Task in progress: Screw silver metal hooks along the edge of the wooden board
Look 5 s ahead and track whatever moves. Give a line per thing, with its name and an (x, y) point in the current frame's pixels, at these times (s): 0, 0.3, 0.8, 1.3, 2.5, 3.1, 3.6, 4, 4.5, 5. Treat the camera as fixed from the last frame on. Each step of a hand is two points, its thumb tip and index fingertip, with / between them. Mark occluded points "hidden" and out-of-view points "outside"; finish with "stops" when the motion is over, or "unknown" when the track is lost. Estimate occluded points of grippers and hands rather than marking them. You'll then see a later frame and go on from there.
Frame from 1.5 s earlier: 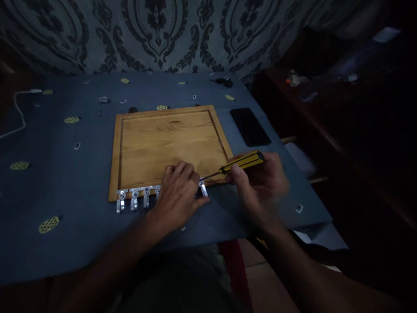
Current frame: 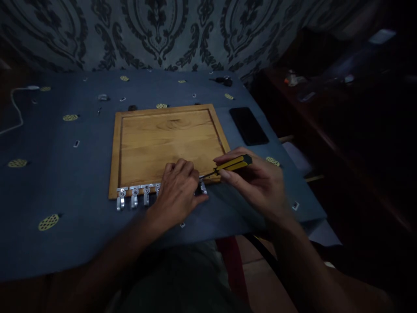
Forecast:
yellow and black screwdriver: (229, 166) (227, 166) (241, 165) (231, 166) (226, 165) (235, 167) (230, 167) (243, 166) (235, 170) (231, 167)
right hand: (218, 169)/(214, 166) (212, 167)/(216, 170) (227, 163)/(226, 165) (220, 166)/(219, 167) (211, 169)/(218, 172) (220, 170)/(219, 168) (213, 169)/(217, 169) (223, 167)/(225, 168) (221, 172)/(218, 170) (219, 171)/(215, 169)

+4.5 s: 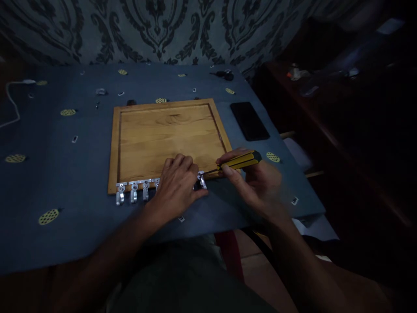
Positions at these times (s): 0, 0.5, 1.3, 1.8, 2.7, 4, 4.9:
right hand: (221, 166)/(218, 164) (219, 165)/(214, 163) (215, 167)/(212, 165) (210, 165)/(217, 168) (219, 163)/(219, 162) (217, 165)/(219, 166) (214, 163)/(209, 161)

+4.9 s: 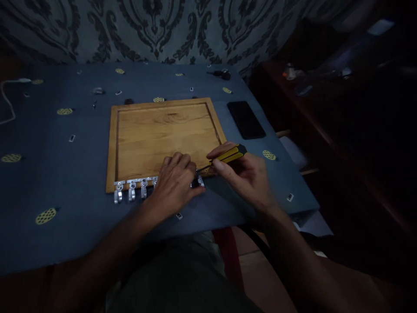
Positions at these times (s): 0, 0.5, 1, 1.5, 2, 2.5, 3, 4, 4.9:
yellow and black screwdriver: (225, 157) (227, 159) (224, 159) (239, 161) (236, 161) (232, 163) (226, 161) (239, 159) (230, 160)
right hand: (210, 160)/(206, 159) (213, 160)/(211, 163) (206, 160)/(208, 166) (229, 155)/(221, 158) (226, 156)/(219, 169) (219, 159)/(217, 174) (213, 163)/(210, 166) (228, 155)/(223, 162) (217, 159)/(214, 164)

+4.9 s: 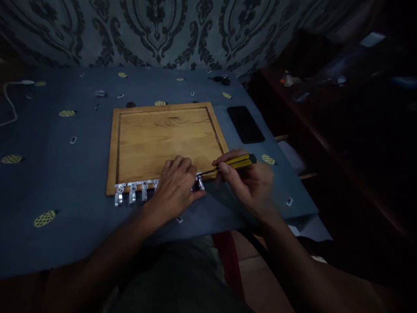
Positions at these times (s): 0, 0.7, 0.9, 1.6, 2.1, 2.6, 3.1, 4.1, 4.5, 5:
yellow and black screwdriver: (231, 164) (227, 167) (226, 166) (222, 166) (247, 164) (233, 166) (230, 165) stops
right hand: (218, 163)/(215, 168) (212, 168)/(210, 167) (211, 168)/(210, 170) (204, 168)/(208, 172) (230, 163)/(226, 169) (217, 165)/(216, 170) (215, 164)/(214, 170) (214, 165)/(212, 177) (214, 167)/(209, 170) (216, 165)/(212, 165)

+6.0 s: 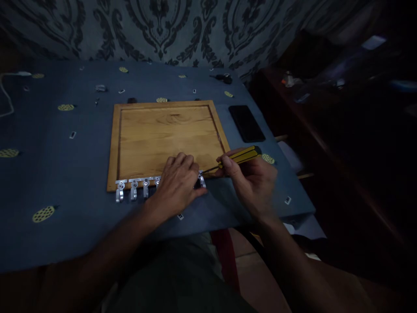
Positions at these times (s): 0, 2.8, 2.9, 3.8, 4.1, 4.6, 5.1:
left hand: (205, 190)/(195, 175) (96, 110)/(90, 105) (95, 111)/(92, 113) (172, 156)/(169, 155) (185, 166)/(183, 165) (195, 173)/(197, 173) (199, 175)/(201, 175)
right hand: (221, 156)/(221, 159) (221, 159)/(220, 165) (220, 155)/(218, 161) (224, 156)/(222, 161) (222, 157)/(221, 162) (222, 155)/(221, 167) (222, 155)/(221, 161)

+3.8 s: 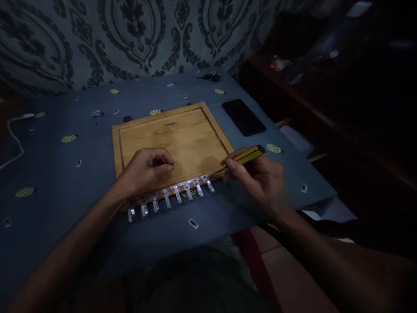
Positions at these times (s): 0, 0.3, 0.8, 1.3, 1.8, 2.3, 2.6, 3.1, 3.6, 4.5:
left hand: (174, 168)/(172, 167) (189, 175)/(187, 174) (201, 180)/(203, 180) (205, 180)/(208, 181) (205, 179)/(208, 179) (203, 180)/(206, 178) (202, 182)/(206, 176) (204, 180)/(207, 179) stops

